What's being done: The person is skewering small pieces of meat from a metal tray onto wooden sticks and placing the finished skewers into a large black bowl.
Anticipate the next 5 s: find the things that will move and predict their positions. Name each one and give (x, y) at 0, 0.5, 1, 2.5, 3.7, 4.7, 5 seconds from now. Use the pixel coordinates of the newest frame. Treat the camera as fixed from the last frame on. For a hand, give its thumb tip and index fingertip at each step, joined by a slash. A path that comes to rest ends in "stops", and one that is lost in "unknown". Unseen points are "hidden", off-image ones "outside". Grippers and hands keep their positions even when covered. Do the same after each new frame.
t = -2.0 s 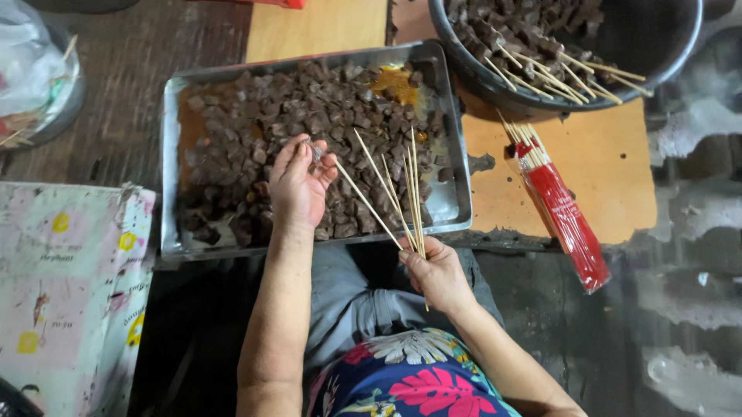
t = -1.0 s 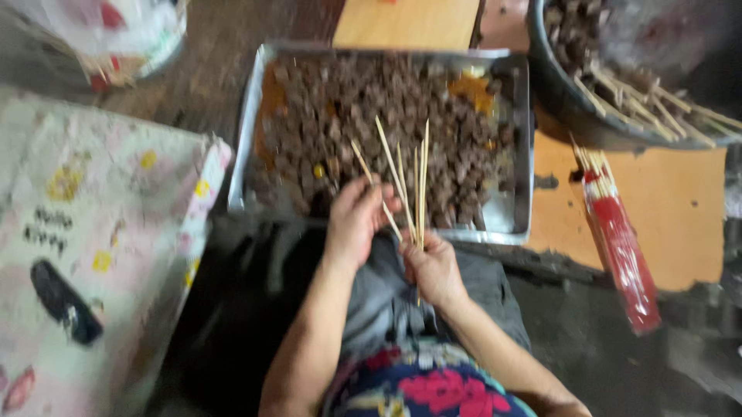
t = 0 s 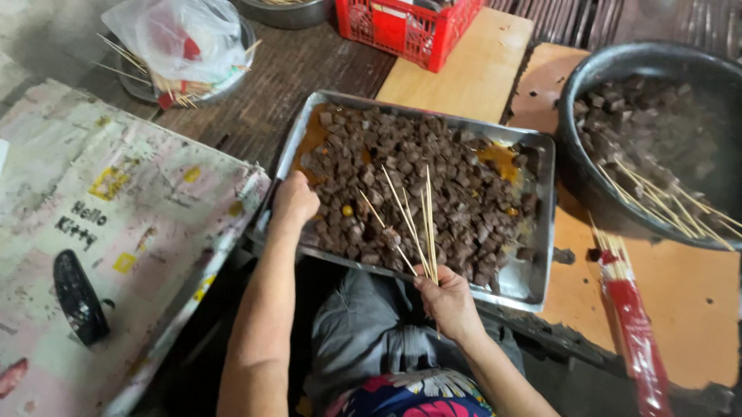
bunch of wooden sticks: (422, 237) (427, 252) (428, 263) (441, 244) (442, 259) stops
wooden meat skewer: (390, 235) (386, 246) (388, 257) (400, 236) (397, 248) stops
left hand: (309, 188)/(304, 179) (335, 185)/(338, 176) (338, 198)/(345, 191) (301, 162)/(303, 156) (348, 187)/(354, 180) (369, 192)/(374, 187) (383, 213)/(391, 218)
right hand: (417, 278)/(413, 273) (418, 299)/(415, 293) (422, 308)/(418, 300) (429, 288)/(426, 282) (430, 305)/(426, 298) (424, 300)/(421, 293) (426, 300)/(421, 296)

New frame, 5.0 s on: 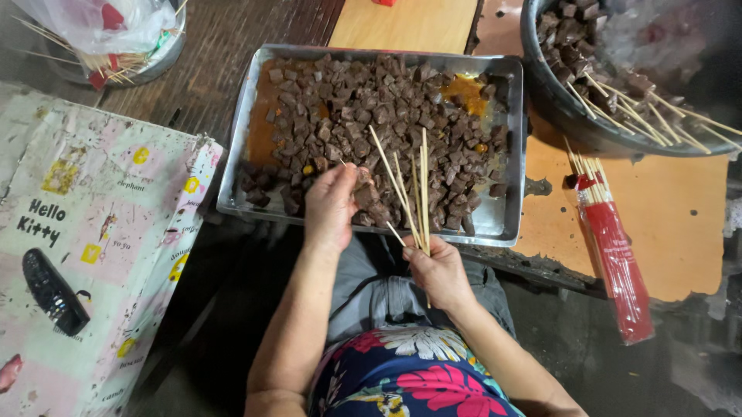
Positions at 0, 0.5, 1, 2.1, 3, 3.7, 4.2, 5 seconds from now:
bunch of wooden sticks: (417, 206) (439, 201) (430, 204) (412, 199) (391, 184) (432, 171) (432, 170) (419, 185)
wooden meat skewer: (373, 206) (388, 195) (382, 197) (362, 201) (351, 188) (385, 167) (387, 167) (366, 180)
left hand: (349, 167)/(360, 171) (273, 132)/(276, 107) (266, 129)/(260, 118) (330, 159)/(332, 150) (330, 140)/(340, 143) (308, 87)/(307, 84) (296, 69)/(293, 73) (322, 124)/(326, 115)
right hand: (408, 250)/(403, 247) (427, 248)/(422, 244) (420, 247)/(415, 241) (405, 248)/(399, 243) (381, 232)/(378, 228) (420, 213)/(414, 209) (420, 212)/(416, 208) (408, 233)/(404, 227)

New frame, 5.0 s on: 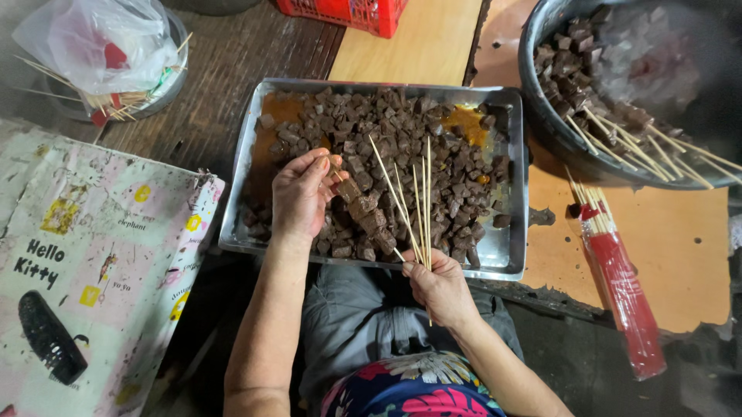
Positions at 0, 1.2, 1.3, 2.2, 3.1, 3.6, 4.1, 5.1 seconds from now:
bunch of wooden sticks: (420, 218) (519, 200) (529, 177) (604, 72) (405, 225) (392, 237) (385, 240) (448, 224)
wooden meat skewer: (366, 213) (469, 190) (478, 173) (591, 96) (610, 122) (610, 122) (610, 122) hidden
wooden meat skewer: hidden hidden hidden hidden (387, 220) (365, 234) (363, 240) (409, 212)
left hand: (322, 159)/(325, 150) (341, 220)/(323, 203) (328, 218)/(310, 205) (346, 210)/(327, 194) (313, 187)/(312, 176) (309, 185)/(316, 179) (326, 198)/(330, 189) (326, 165)/(323, 148)
right hand: (408, 266)/(404, 260) (498, 251)/(494, 243) (512, 232)/(507, 226) (623, 125)/(622, 123) (417, 269)/(411, 277) (406, 278)/(396, 285) (394, 282)/(384, 288) (432, 260)/(426, 260)

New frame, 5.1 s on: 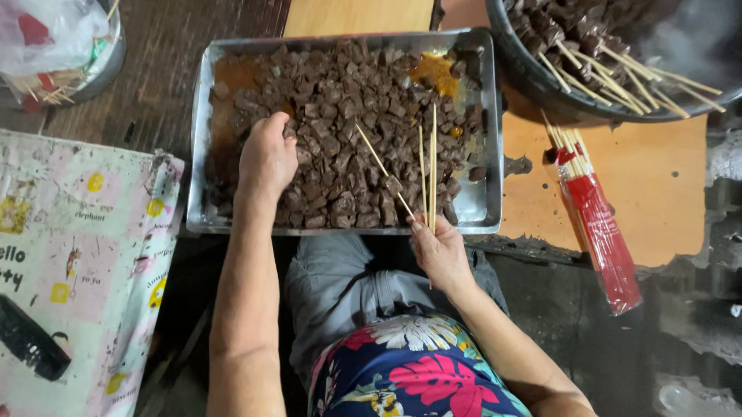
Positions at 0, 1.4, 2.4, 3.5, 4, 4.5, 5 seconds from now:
bunch of wooden sticks: (429, 185) (392, 204) (370, 187) (385, 173) (384, 190) stops
wooden meat skewer: (387, 176) (354, 209) (325, 188) (340, 178) (342, 194) (344, 196) (337, 198)
left hand: (294, 133)/(288, 115) (287, 152)/(294, 148) (322, 177)/(331, 175) (255, 122)/(255, 105) (273, 141)/(283, 132) (280, 148)/(280, 142) (277, 146)/(280, 136)
right hand: (415, 223)/(408, 225) (394, 248)/(387, 247) (364, 231)/(358, 233) (382, 220)/(376, 222) (382, 236)/(375, 237) stops

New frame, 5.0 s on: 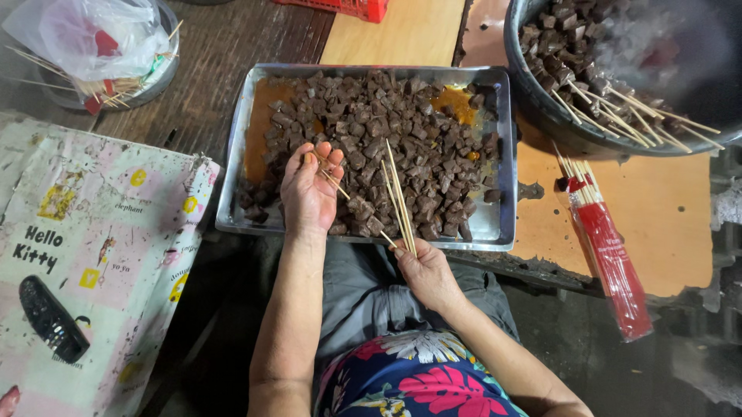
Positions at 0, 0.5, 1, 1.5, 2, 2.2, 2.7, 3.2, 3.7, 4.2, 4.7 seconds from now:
bunch of wooden sticks: (400, 206) (392, 205) (452, 197) (449, 198) (447, 196) (444, 195) (437, 195) (413, 197) (406, 202) (396, 198) (400, 196)
wooden meat skewer: (358, 206) (354, 211) (407, 192) (404, 193) (403, 193) (401, 192) (396, 191) (361, 195) (356, 205) stops
left hand: (307, 153)/(311, 145) (332, 181)/(335, 169) (305, 132)/(299, 120) (314, 110)/(316, 103) (310, 123)/(301, 118) (315, 123)/(306, 119) (318, 129)/(311, 128) (285, 135)/(292, 122) (299, 152)/(308, 138) (317, 168)/(321, 155) (300, 169)/(321, 152)
right hand: (396, 251)/(389, 253) (387, 251)/(380, 252) (438, 243)/(429, 242) (436, 242)/(427, 241) (436, 241)/(427, 240) (433, 240)/(423, 239) (429, 239)/(420, 237) (406, 246)/(397, 245) (402, 251)/(392, 250) (391, 246)/(383, 246) (395, 244)/(386, 244)

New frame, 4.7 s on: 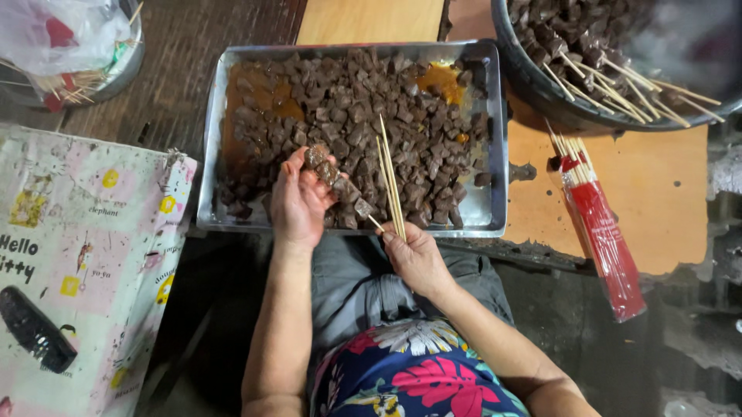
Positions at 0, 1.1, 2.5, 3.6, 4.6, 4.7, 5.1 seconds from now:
bunch of wooden sticks: (391, 185) (446, 181) (430, 184) (436, 174) outside (701, 3) (711, 29)
wooden meat skewer: (348, 193) (407, 174) (389, 185) (396, 178) (715, 7) (697, 42) (697, 42)
left hand: (284, 161)/(306, 143) (342, 118)/(332, 108) (333, 124)/(342, 108) (317, 158)/(303, 140) (332, 181)/(311, 178) (332, 181)/(312, 179) (328, 177)/(310, 176)
right hand: (388, 235)/(378, 235) (429, 224)/(424, 228) (422, 234)/(416, 233) (426, 227)/(421, 228) (734, 55)/(724, 52) (735, 58)/(727, 54) (741, 87)/(740, 77)

